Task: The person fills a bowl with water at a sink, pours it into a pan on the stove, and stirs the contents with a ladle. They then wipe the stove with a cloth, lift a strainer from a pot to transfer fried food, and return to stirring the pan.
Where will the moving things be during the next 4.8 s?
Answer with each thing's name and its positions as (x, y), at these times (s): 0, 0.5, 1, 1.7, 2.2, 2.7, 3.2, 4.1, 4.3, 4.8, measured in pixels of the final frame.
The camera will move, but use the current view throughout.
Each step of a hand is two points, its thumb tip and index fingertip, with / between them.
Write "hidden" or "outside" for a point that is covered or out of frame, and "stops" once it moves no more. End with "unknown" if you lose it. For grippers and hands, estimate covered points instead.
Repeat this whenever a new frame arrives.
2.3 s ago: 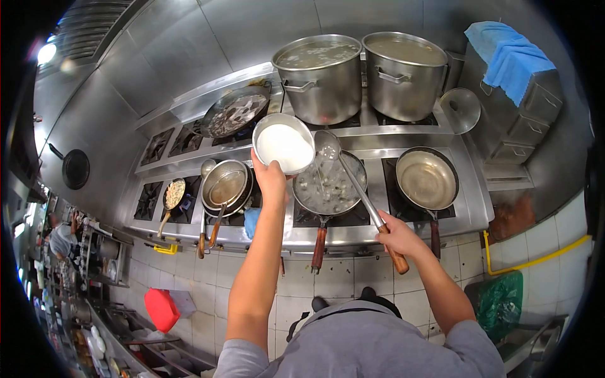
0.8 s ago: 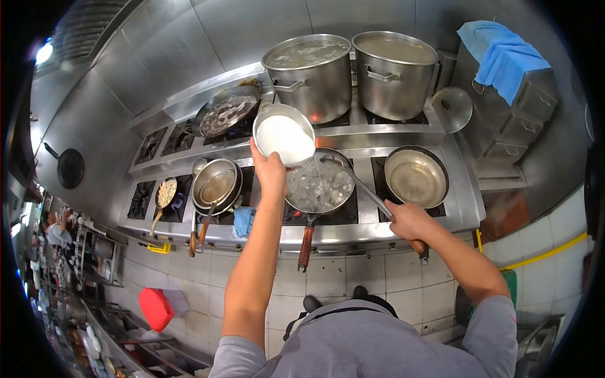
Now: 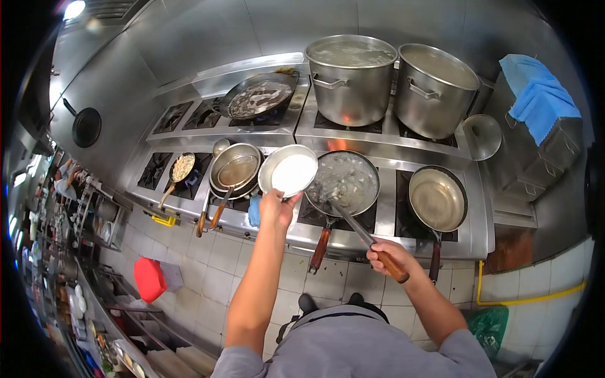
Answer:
metal bowl of white slurry: (288, 172) (260, 227) (238, 273) (238, 266) (246, 267) (252, 273) (254, 272) (270, 231) (274, 230) (354, 245)
long steel ladle with wooden handle: (358, 229) (384, 202) (370, 202) (351, 244) (384, 201) (384, 235) (362, 219) (367, 234) (369, 242) hidden
left hand: (280, 188)/(280, 182) (253, 248)/(249, 234) (234, 289)/(229, 280) (231, 282)/(228, 269) (238, 281)/(234, 270) (246, 289)/(241, 279) (249, 290)/(241, 276) (251, 248)/(254, 230) (255, 246)/(257, 228) (323, 259)/(333, 234)
right hand: (374, 245)/(367, 242) (396, 244)/(392, 219) (379, 250)/(382, 222) (365, 271)/(358, 258) (390, 257)/(396, 225) (391, 266)/(389, 249) (370, 253)/(369, 237) (362, 281)/(376, 253) (368, 277)/(377, 254) (387, 276)/(381, 270)

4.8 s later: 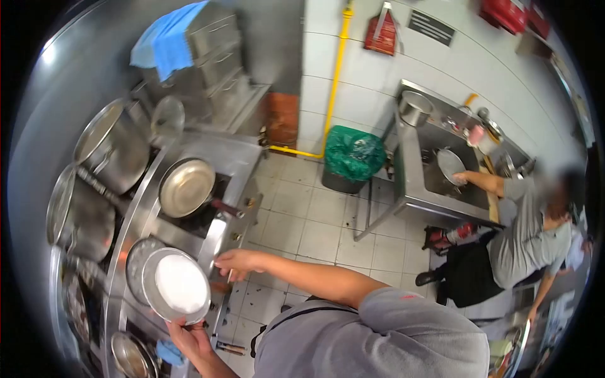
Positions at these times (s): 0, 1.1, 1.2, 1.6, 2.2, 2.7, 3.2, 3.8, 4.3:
metal bowl of white slurry: (176, 285) (455, 136) (459, 136) (459, 133) (457, 134) (394, 150) (260, 340) outside outside
long steel ladle with wooden handle: hidden hidden hidden hidden hidden (186, 281) (186, 281) (173, 274) (154, 249)
left hand: (179, 316)/(166, 300) (450, 135)/(447, 129) (454, 135)/(451, 129) (455, 133)/(451, 127) (452, 135)/(450, 133) (386, 163)/(371, 149) (284, 363)/(252, 357) outside outside
right hand: (216, 261)/(216, 263) (441, 216)/(434, 216) (442, 215)/(436, 214) (443, 214)/(437, 211) (435, 210)/(428, 209) (389, 225)/(381, 218) (211, 253)/(212, 255) (205, 275)/(199, 272) (216, 254)/(190, 240)

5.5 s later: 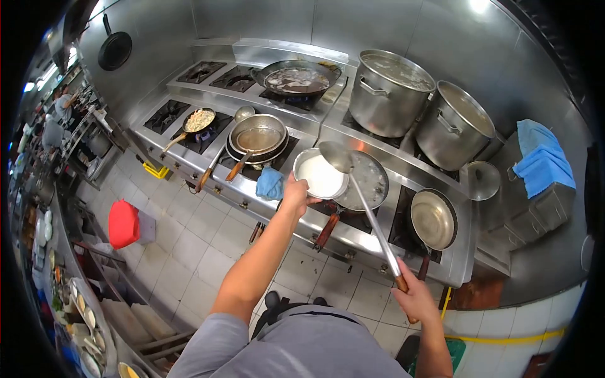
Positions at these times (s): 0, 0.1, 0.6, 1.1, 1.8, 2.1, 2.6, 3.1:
metal bowl of white slurry: (320, 174) (323, 173) (325, 175) (328, 173) (324, 170) (325, 168) (328, 154) (337, 149)
long steel ladle with wooden handle: (373, 225) (368, 225) (361, 227) (364, 228) (368, 226) (382, 216) (392, 234) (371, 226)
left hand: (308, 183)/(304, 166) (312, 181)/(308, 163) (315, 181)/(311, 163) (318, 179)/(314, 163) (315, 177)/(310, 161) (314, 174)/(311, 159) (315, 161)/(313, 146) (325, 154)/(322, 138)
right hand: (394, 290)/(401, 254) (387, 288)/(393, 254) (380, 286)/(387, 253) (381, 287)/(388, 254) (387, 295)/(395, 261) (390, 286)/(403, 252) (397, 271)/(402, 254) (362, 259)/(368, 246)

